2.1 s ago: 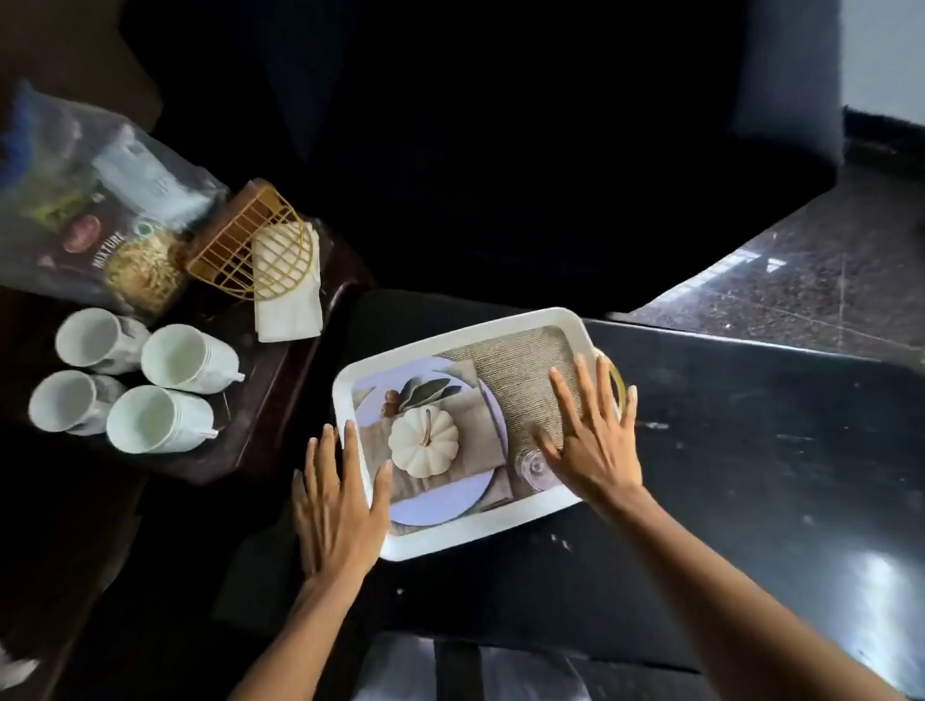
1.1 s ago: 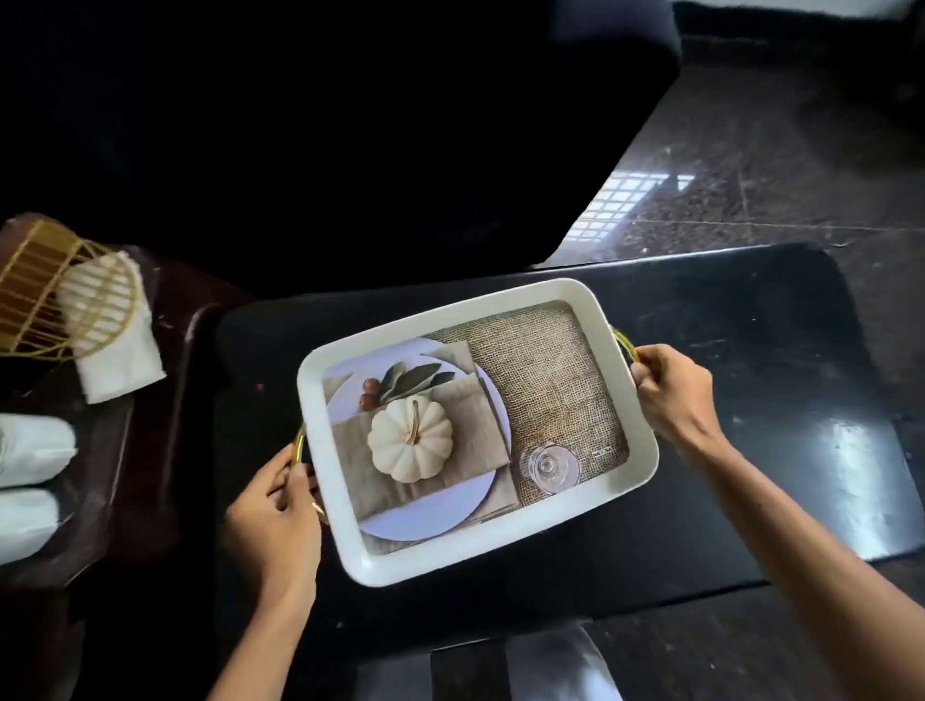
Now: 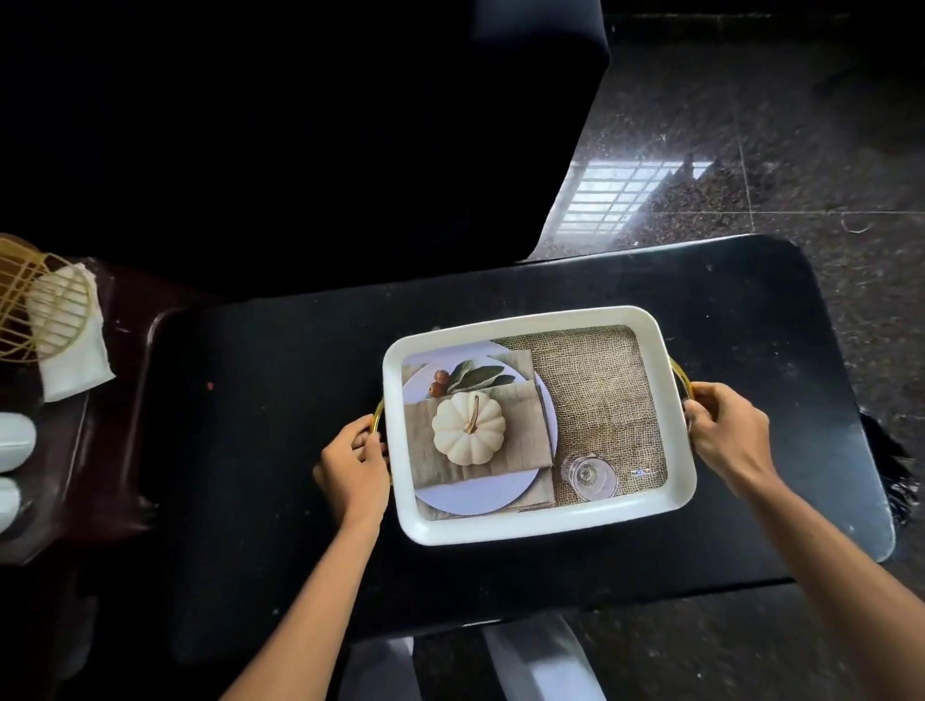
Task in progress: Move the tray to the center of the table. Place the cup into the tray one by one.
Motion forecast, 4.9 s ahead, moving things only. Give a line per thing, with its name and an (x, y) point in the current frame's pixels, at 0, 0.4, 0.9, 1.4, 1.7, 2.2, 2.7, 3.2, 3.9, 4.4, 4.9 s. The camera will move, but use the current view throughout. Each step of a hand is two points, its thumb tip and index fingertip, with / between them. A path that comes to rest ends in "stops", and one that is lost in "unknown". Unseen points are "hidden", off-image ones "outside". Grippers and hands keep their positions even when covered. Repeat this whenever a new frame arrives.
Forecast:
white printed tray with gold handles: (538, 425) (567, 415) stops
plain white cup: (6, 503) (6, 503) (6, 503) (6, 503) outside (4, 527) (313, 513) (439, 493) (443, 499) stops
left hand: (365, 438)/(369, 417) (374, 441)/(347, 402) (104, 539)/(55, 497) outside outside outside (244, 532)/(255, 526) (397, 508)/(405, 500) (408, 511)/(412, 499) (127, 553)/(134, 529) outside
right hand: (691, 403)/(686, 393) (549, 419)/(584, 366) (187, 525)/(211, 428) outside outside (9, 543)/(12, 528) (339, 541)/(314, 521) (469, 512)/(468, 503) (481, 511)/(477, 497) (334, 522)/(315, 497) outside

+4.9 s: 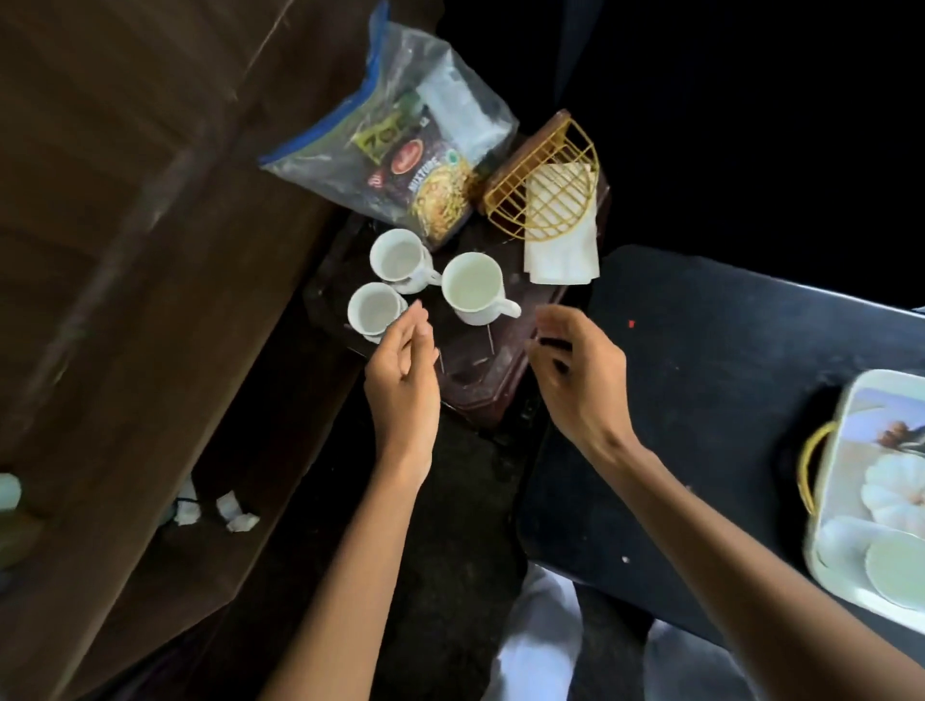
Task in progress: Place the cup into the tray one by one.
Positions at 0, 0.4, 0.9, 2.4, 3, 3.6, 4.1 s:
plain white cup: (476, 288) (472, 284) (586, 352) (908, 496) outside stops
left hand: (420, 328)/(419, 303) (431, 295)/(431, 276) (530, 336)/(544, 323) (865, 469)/(877, 489) (742, 395)/(753, 381) (341, 322)/(346, 309) (331, 303)/(354, 297)
right hand: (534, 346)/(536, 317) (502, 301)/(505, 291) (622, 381)/(622, 370) outside (851, 475)/(865, 426) (474, 353)/(475, 320) (406, 335)/(403, 315)

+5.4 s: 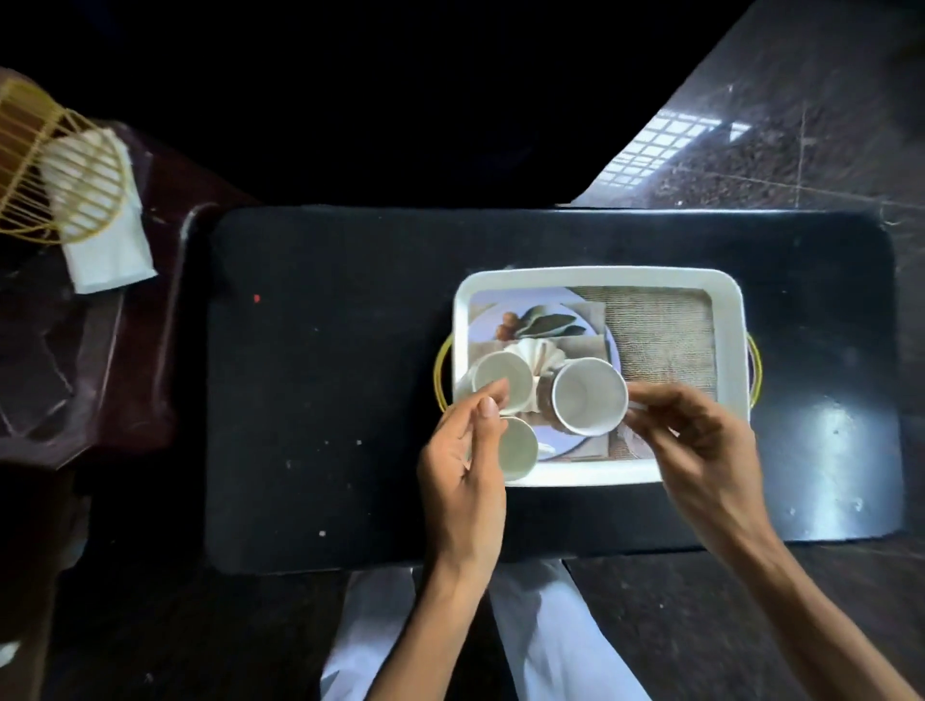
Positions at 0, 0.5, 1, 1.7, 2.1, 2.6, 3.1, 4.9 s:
small white patterned cup: (587, 396) (589, 437) (590, 442) stops
small white patterned cup: outside outside outside outside outside outside outside (590, 375)
left hand: (482, 402)/(505, 382) (471, 406)/(500, 393) (472, 416)/(503, 404) (356, 420)/(380, 402) (18, 383)/(34, 357) outside outside (462, 366)/(486, 354)
right hand: (621, 416)/(621, 400) (623, 450)/(621, 435) (621, 454)/(619, 442) (596, 446)/(598, 401) (287, 353)/(280, 322) outside outside (634, 394)/(628, 380)

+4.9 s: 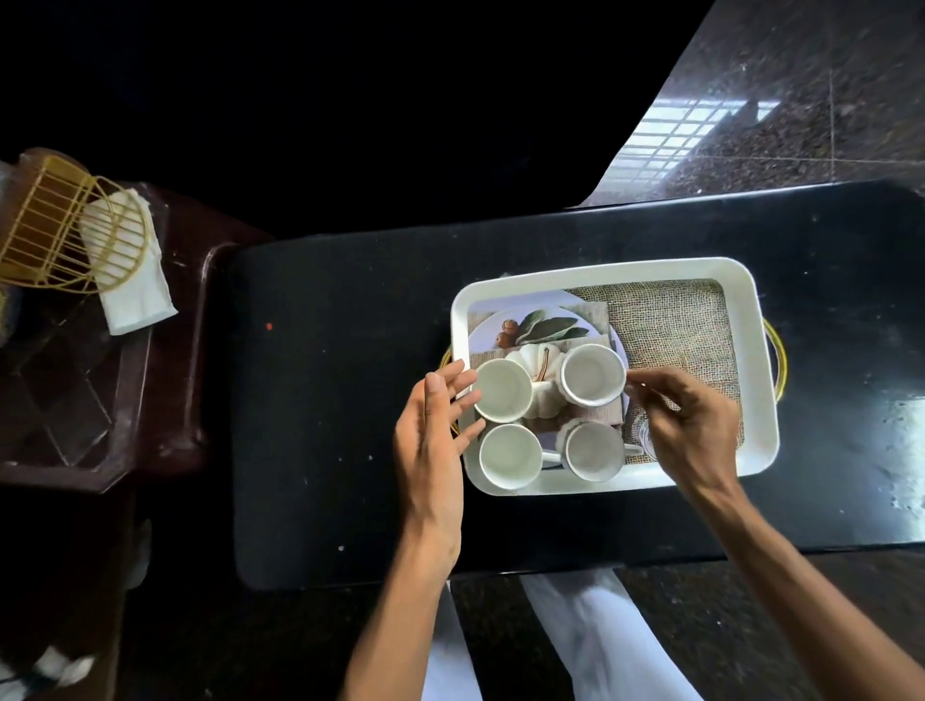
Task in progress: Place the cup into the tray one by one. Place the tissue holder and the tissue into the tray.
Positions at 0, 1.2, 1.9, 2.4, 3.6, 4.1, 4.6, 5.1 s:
gold wire tissue holder with wooden base: (69, 224) (69, 224) (93, 211) (36, 210) (723, 369) (701, 389) (690, 392) (690, 392)
left hand: (433, 376)/(465, 363) (81, 400)/(79, 372) (128, 261)/(61, 176) (42, 236)/outside (754, 335)/(718, 313) (717, 347)/(700, 343) (697, 343)/(676, 331) (341, 330)/(340, 294)
right hand: (635, 392)/(627, 378) (326, 377)/(365, 317) (62, 314)/(99, 223) (85, 248)/(136, 205) (819, 366)/(769, 349) (795, 382)/(754, 367) (774, 383)/(753, 367) (416, 358)/(464, 297)

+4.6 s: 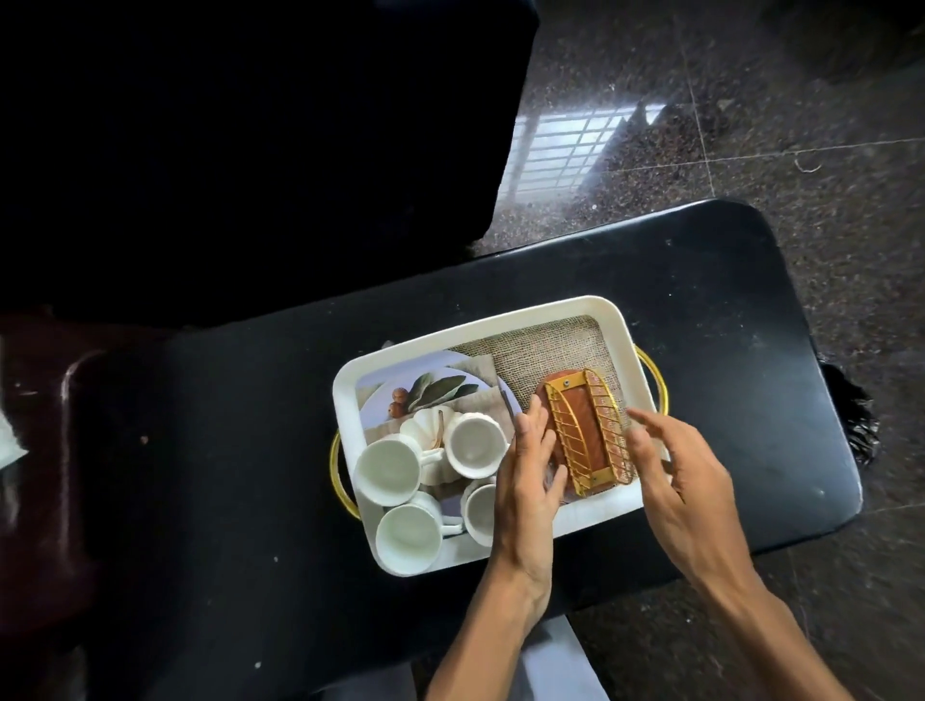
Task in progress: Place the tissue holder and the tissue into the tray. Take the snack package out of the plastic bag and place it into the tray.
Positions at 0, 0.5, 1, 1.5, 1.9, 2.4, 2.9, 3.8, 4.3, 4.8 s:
white folded tissues: (9, 438) (9, 438) (9, 438) outside (4, 436) (185, 503) (570, 417) (584, 412) (595, 435) (595, 435)
left hand: (536, 417)/(541, 388) (175, 466)/(178, 419) outside outside outside (128, 493)/(118, 461) (355, 465)/(360, 440) (457, 487)/(461, 466) (272, 487)/(279, 461) outside
right hand: (632, 429)/(620, 409) (270, 473)/(324, 391) outside outside/(2, 391) outside (139, 533)/(150, 525) (571, 442)/(578, 442) (592, 446)/(611, 425) (387, 473)/(393, 418) outside

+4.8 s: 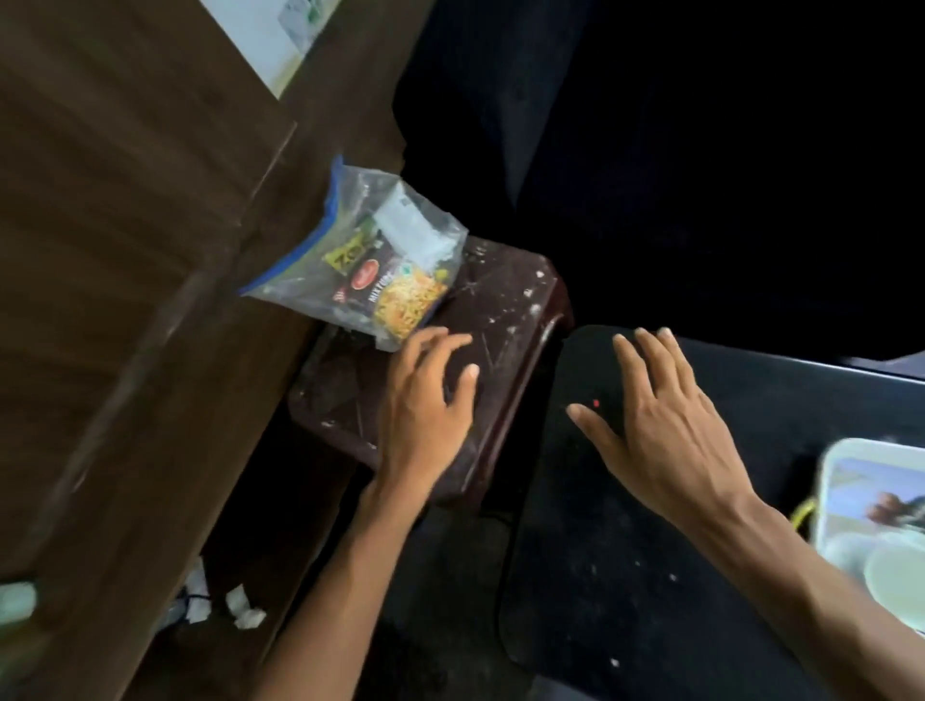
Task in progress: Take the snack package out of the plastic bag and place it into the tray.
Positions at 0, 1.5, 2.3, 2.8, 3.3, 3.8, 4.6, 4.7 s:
clear plastic bag with blue zip: (369, 257) outside hidden hidden hidden hidden outside hidden

